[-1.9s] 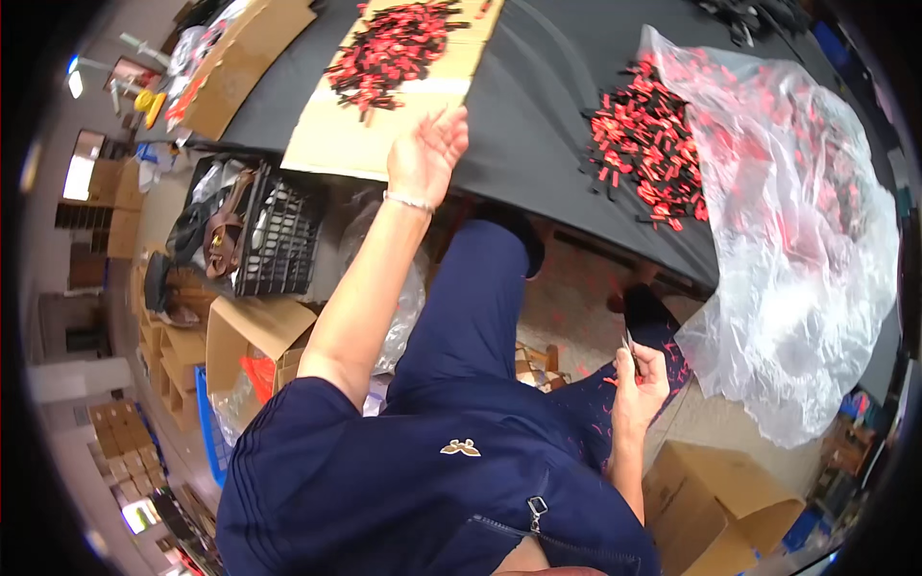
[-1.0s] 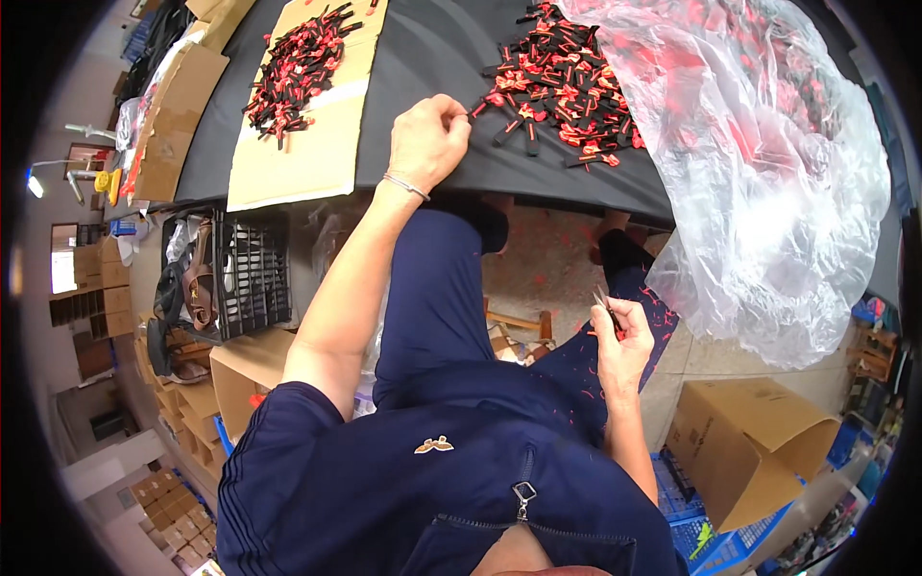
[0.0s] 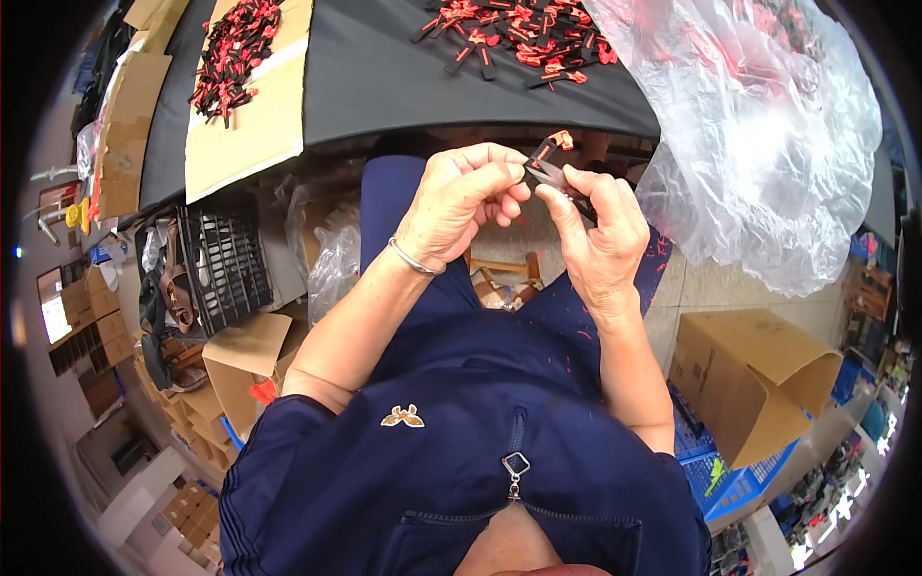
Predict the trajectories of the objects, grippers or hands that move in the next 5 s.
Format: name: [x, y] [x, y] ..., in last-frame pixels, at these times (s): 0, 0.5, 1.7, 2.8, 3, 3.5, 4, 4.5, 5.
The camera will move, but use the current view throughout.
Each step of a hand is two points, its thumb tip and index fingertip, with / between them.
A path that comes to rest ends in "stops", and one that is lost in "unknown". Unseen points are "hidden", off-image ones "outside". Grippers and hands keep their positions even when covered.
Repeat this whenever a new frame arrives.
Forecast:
metal thread snips: [565, 189] [609, 199] [597, 250] [598, 230] [589, 224] [599, 228] [598, 219] [580, 228] [578, 248]
black and red fabric tab: [549, 148] [568, 186] [576, 216] [453, 120] [268, 67] hidden hidden hidden hidden
black and red fabric tab: [468, 49] [468, 49] [468, 49] [468, 49] [468, 49] [468, 51] [480, 98] [564, 212] [571, 221]
left hand: [516, 164]/[523, 166] [535, 202]/[539, 203] [543, 228]/[547, 227] [426, 142]/[433, 137] [275, 96]/[295, 81] [460, 71]/[449, 55] [458, 121]/[461, 117] [531, 222]/[536, 216] [547, 238]/[552, 233]
right hand: [544, 193]/[571, 175] [588, 199]/[600, 191] [579, 251]/[594, 246] [589, 234]/[594, 233] [586, 227]/[590, 225] [589, 230]/[596, 228] [585, 223]/[595, 217] [562, 237]/[594, 223] [571, 254]/[578, 245]

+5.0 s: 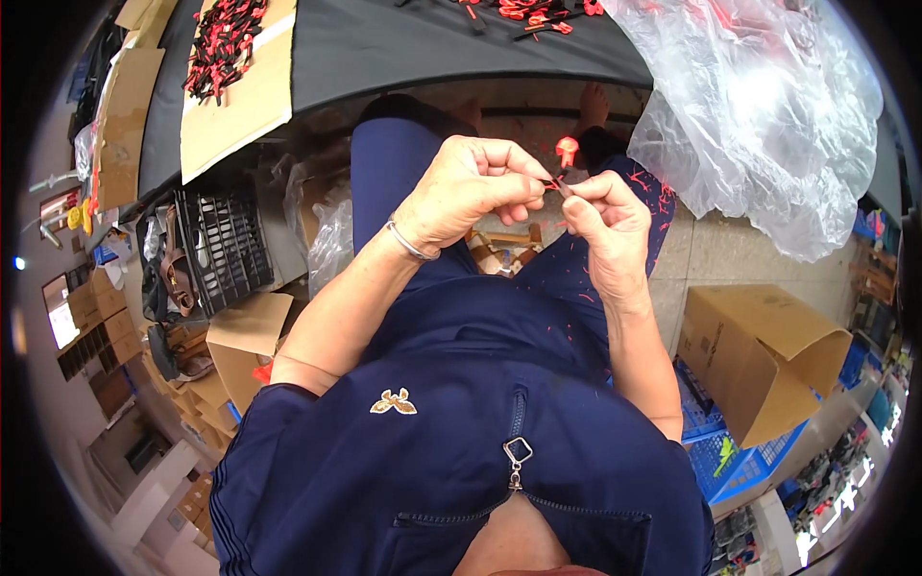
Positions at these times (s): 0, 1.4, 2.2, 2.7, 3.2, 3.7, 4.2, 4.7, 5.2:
metal thread snips: [572, 196] [596, 172] [600, 172] [589, 198] [589, 203] [602, 204] [585, 210] [605, 192] [598, 178]
black and red fabric tab: [562, 164] [577, 178] [572, 175] [573, 176] [577, 178] [576, 176] [575, 181] [540, 135] hidden
left hand: [538, 184]/[544, 181] [544, 192]/[554, 185] [544, 193]/[546, 190] [538, 190]/[548, 188] [544, 193]/[552, 191] [546, 193]/[553, 192] [556, 205]/[554, 204] [520, 159]/[521, 157] [330, 29]/[336, 20]
right hand: [565, 202]/[573, 194] [576, 181]/[583, 172] [580, 178]/[595, 153] [580, 207]/[603, 195] [577, 211]/[600, 200] [585, 208]/[605, 201] [578, 219]/[597, 206] [594, 197]/[607, 193] [585, 183]/[595, 175]

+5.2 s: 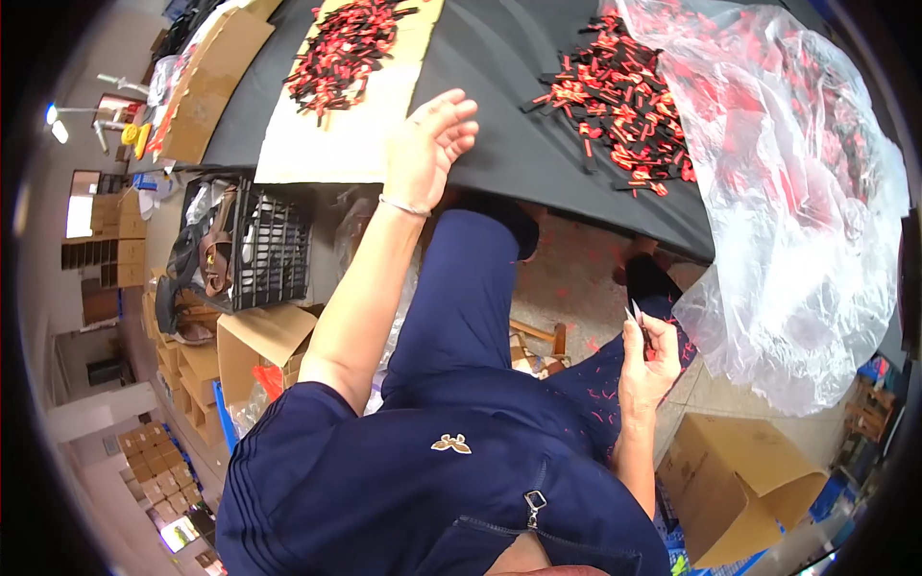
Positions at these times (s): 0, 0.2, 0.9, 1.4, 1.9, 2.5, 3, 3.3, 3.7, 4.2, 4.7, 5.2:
metal thread snips: [640, 324] [642, 322] [645, 322] [630, 292] [625, 312] [631, 320] [623, 319] [633, 311] [636, 330] [647, 332] [625, 330] [624, 334]
black and red fabric tab: [540, 101] [543, 99] [542, 110] [617, 270] [621, 288] [621, 301] [613, 306] [615, 323] [615, 326] [612, 311] stops
left hand: [453, 106]/[458, 94] [521, 112]/[523, 102] [523, 125]/[523, 124] [582, 274]/[590, 267] [595, 293]/[596, 296] [600, 295]/[600, 301] [599, 301]/[598, 306] [593, 322]/[597, 321] [591, 336]/[592, 326] [587, 322]/[591, 319] [591, 316]/[596, 316] [592, 323]/[600, 319]
right hand: [628, 326]/[638, 320] [629, 323]/[640, 317] [632, 319]/[643, 314] [616, 299]/[645, 291] [612, 316]/[631, 308] [618, 326]/[637, 324] [621, 324]/[635, 324] [633, 319]/[628, 309] [617, 323]/[631, 306] [627, 331]/[646, 316] [614, 334]/[637, 333] [611, 338]/[632, 335]

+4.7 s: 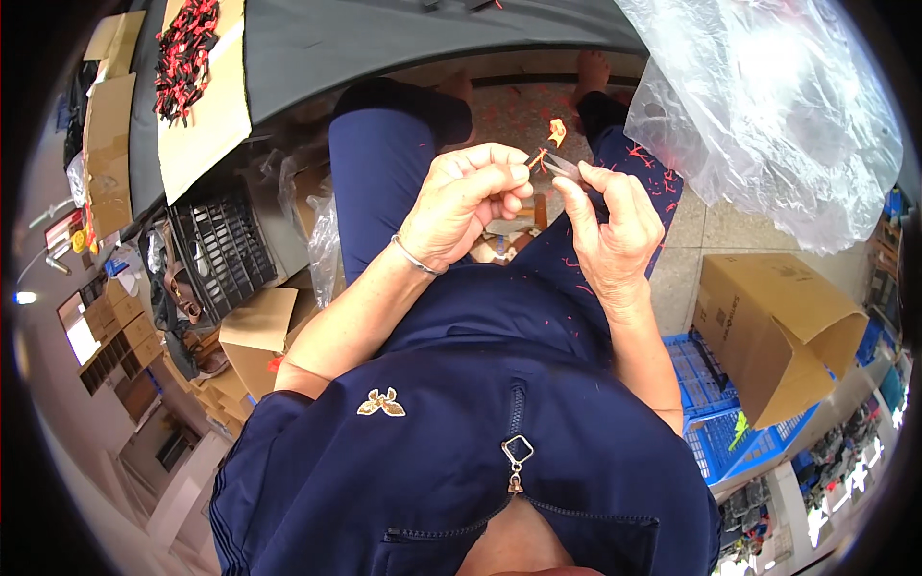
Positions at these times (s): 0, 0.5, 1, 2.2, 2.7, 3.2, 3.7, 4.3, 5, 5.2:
metal thread snips: [571, 173] [570, 178] [583, 189] [580, 179] [565, 189] [584, 169] [575, 153] [586, 151] [604, 138] [599, 155]
black and red fabric tab: [546, 147] [551, 154] [556, 166] [550, 159] [548, 166] [470, 108] hidden hidden hidden hidden
black and red fabric tab: outside outside outside outside outside outside outside [379, 11] [561, 162] [557, 175]
left hand: [515, 168]/[523, 166] [520, 175]/[532, 169] [526, 182]/[534, 176] [523, 176]/[531, 170] [531, 186]/[536, 184] [448, 133]/[456, 123] [361, 1]/[366, 1] [385, 26]/[387, 38] [527, 170]/[534, 153] [520, 187]/[529, 183]
right hand: [558, 182]/[587, 172] [557, 187]/[582, 175] [569, 188]/[581, 162] [569, 187]/[586, 180] [563, 200]/[583, 188] [570, 178]/[586, 166] [559, 158]/[572, 145] [570, 159]/[584, 147] [566, 146]/[577, 140] [558, 161]/[572, 140]

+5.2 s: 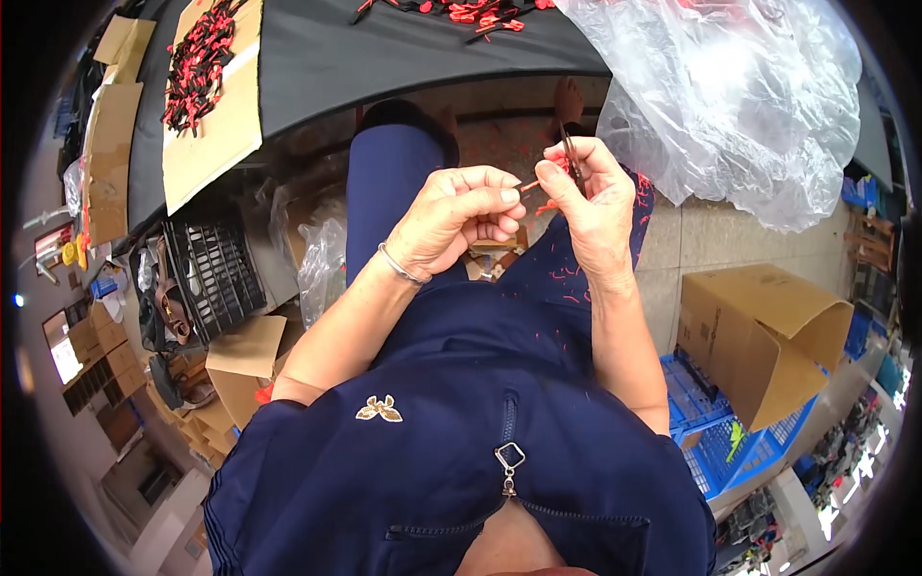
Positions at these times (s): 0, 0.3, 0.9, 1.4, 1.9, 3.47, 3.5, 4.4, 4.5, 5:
metal thread snips: [573, 161] [564, 189] [557, 196] [544, 190] [562, 174] [552, 181] [555, 178] [594, 182] [582, 183] [576, 171]
black and red fabric tab: [363, 7] [363, 7] [363, 7] [363, 7] [363, 7] [536, 148] [536, 150] [545, 150] [551, 155] [558, 158]
left hand: [507, 192]/[515, 191] [502, 185]/[511, 183] [506, 196]/[515, 193] [488, 193]/[507, 186] [222, 61]/[232, 41] [513, 172]/[519, 169] [514, 173]/[520, 170] [510, 175]/[520, 173] [520, 182]/[526, 179] [536, 192]/[532, 166]
right hand: [539, 168]/[550, 151] [545, 203]/[572, 187] [543, 202]/[562, 195] [540, 201]/[556, 194] [558, 185]/[566, 176] [543, 189]/[566, 179] [545, 190]/[568, 179] [566, 181]/[585, 171] [555, 180]/[568, 173] [555, 167]/[554, 170]

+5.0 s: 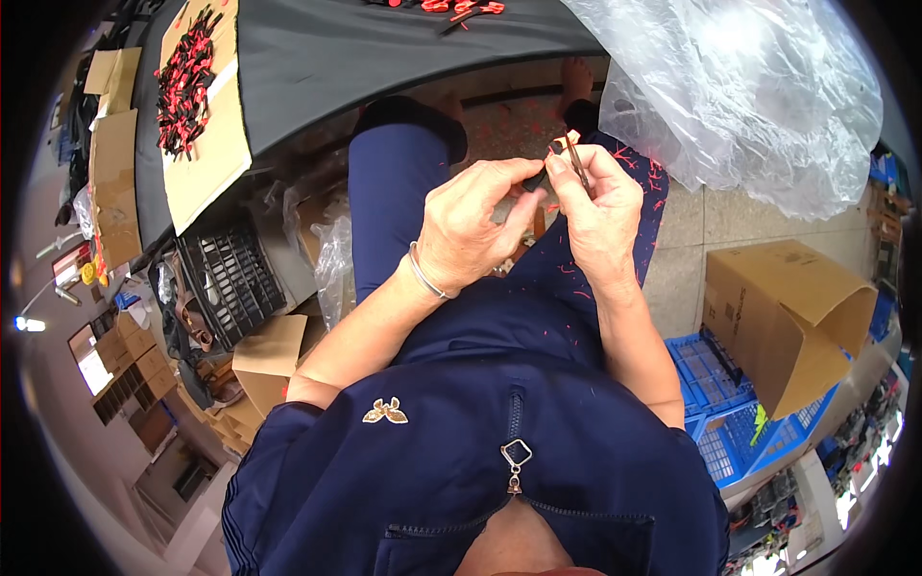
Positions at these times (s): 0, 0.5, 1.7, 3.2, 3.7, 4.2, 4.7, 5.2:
metal thread snips: [578, 164] [577, 169] [563, 184] [573, 148] [554, 131] [549, 145] [551, 128] [558, 149]
black and red fabric tab: hidden hidden hidden [469, 21] [519, 106] [542, 128] [531, 149] [535, 152]
left hand: [535, 189]/[527, 163] [524, 167]/[533, 172] [524, 173]/[534, 180] [442, 29]/[440, 23] [483, 116]/[493, 115] [506, 130]/[516, 136] [508, 159]/[513, 143] [506, 174]/[515, 176]
right hand: [554, 161]/[553, 165] [547, 170]/[553, 171] [556, 193]/[579, 185] [558, 153]/[570, 146] [538, 142]/[562, 129] [542, 155]/[568, 143] [527, 138]/[543, 120] [531, 152]/[548, 117]

